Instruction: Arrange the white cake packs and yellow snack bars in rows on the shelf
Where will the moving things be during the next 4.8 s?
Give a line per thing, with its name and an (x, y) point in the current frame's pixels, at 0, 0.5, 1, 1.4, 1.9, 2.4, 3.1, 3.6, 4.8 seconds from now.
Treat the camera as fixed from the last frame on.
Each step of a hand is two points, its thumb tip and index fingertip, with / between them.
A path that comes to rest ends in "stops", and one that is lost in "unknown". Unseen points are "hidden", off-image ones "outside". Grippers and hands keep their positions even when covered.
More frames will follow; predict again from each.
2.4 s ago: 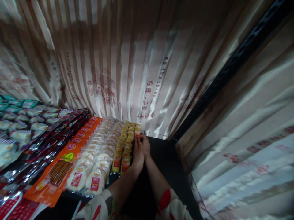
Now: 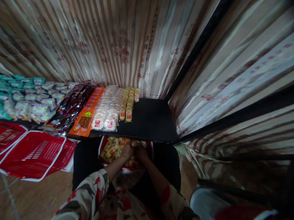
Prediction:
yellow snack bar with red label: hidden hidden (134, 144) (131, 146) (133, 142) (137, 138) (144, 112) (140, 101) (137, 100)
left hand: (132, 148)/(133, 143) (130, 145)/(133, 144) (126, 148)/(128, 148) (124, 148)/(124, 148) (125, 138)/(126, 139) (135, 132)/(134, 133) (143, 115)/(143, 109) (144, 107)/(143, 104) (142, 106)/(141, 103)
right hand: (136, 150)/(134, 143) (136, 148)/(134, 143) (140, 145)/(136, 140) (137, 148)/(133, 140) (138, 143)/(139, 143) (141, 140)/(139, 141) (145, 116)/(144, 115) (143, 104)/(141, 104) (141, 105)/(141, 101)

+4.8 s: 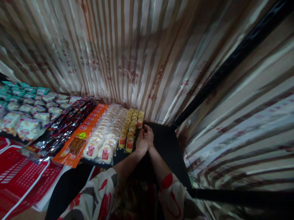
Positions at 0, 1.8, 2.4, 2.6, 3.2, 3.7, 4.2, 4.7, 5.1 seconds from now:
yellow snack bar with red label: hidden hidden (118, 191) (120, 196) (136, 174) (146, 150) (143, 134) (140, 127) (140, 127)
left hand: (145, 134)/(144, 129) (118, 176)/(120, 170) (114, 197)/(116, 195) unknown
right hand: (144, 132)/(144, 126) (124, 177)/(122, 174) (119, 198)/(120, 192) (119, 203)/(121, 193) (138, 184)/(140, 172) (148, 157)/(149, 150) (145, 138)/(145, 133) (142, 131)/(144, 128) (142, 131)/(141, 133)

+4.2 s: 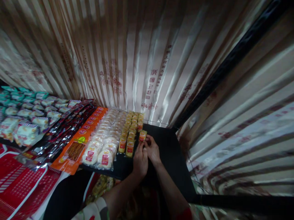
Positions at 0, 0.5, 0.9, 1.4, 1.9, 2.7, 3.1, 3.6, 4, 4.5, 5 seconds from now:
yellow snack bar with red label: (142, 137) (139, 131) stops
yellow snack bar with red label: hidden hidden hidden hidden hidden hidden hidden (123, 203) (135, 205) (144, 197) (146, 186)
left hand: (144, 149)/(144, 143) (143, 142)/(141, 136) (143, 140)/(142, 135) (143, 143)/(142, 138) (142, 171)/(144, 163) (107, 199)/(109, 185) (110, 201)/(114, 191) (107, 213)/(115, 192) (122, 213)/(127, 199) (136, 198)/(138, 192) (143, 197)/(139, 193)
right hand: (145, 141)/(145, 137) (142, 134)/(143, 131) (142, 135)/(141, 136) (143, 139)/(142, 137) (144, 162)/(140, 157) (111, 204)/(107, 188) unknown

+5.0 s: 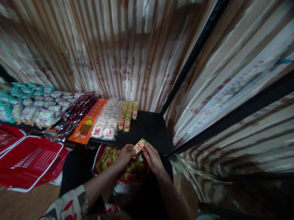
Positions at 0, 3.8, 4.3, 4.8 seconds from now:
yellow snack bar with red label: (139, 146) (133, 117) stops
right hand: (145, 144)/(144, 145) (125, 154)/(122, 154) unknown

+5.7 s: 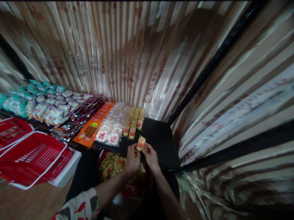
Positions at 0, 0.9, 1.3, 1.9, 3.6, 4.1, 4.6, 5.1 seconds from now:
yellow snack bar with red label: (141, 144) (139, 129) stops
yellow snack bar with red label: hidden hidden hidden hidden hidden (122, 166) (124, 168) (129, 159)
left hand: (137, 152)/(138, 145) (142, 140)/(142, 133) (141, 138)/(141, 132) (141, 144)/(143, 138) (120, 155)/(120, 152) (119, 170)/(121, 163) (115, 176)/(118, 163) (122, 164)/(126, 163)
right hand: (141, 148)/(142, 144) (141, 132)/(141, 129) (141, 132)/(142, 128) (143, 136)/(143, 132) unknown

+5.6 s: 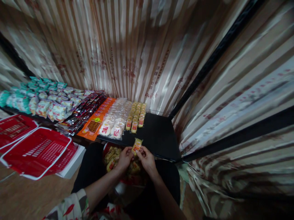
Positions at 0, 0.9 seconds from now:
yellow snack bar with red label: (137, 146) (141, 127)
left hand: (136, 151)/(134, 150) (140, 139)/(142, 133)
right hand: (137, 150)/(137, 148) (143, 129)/(144, 127)

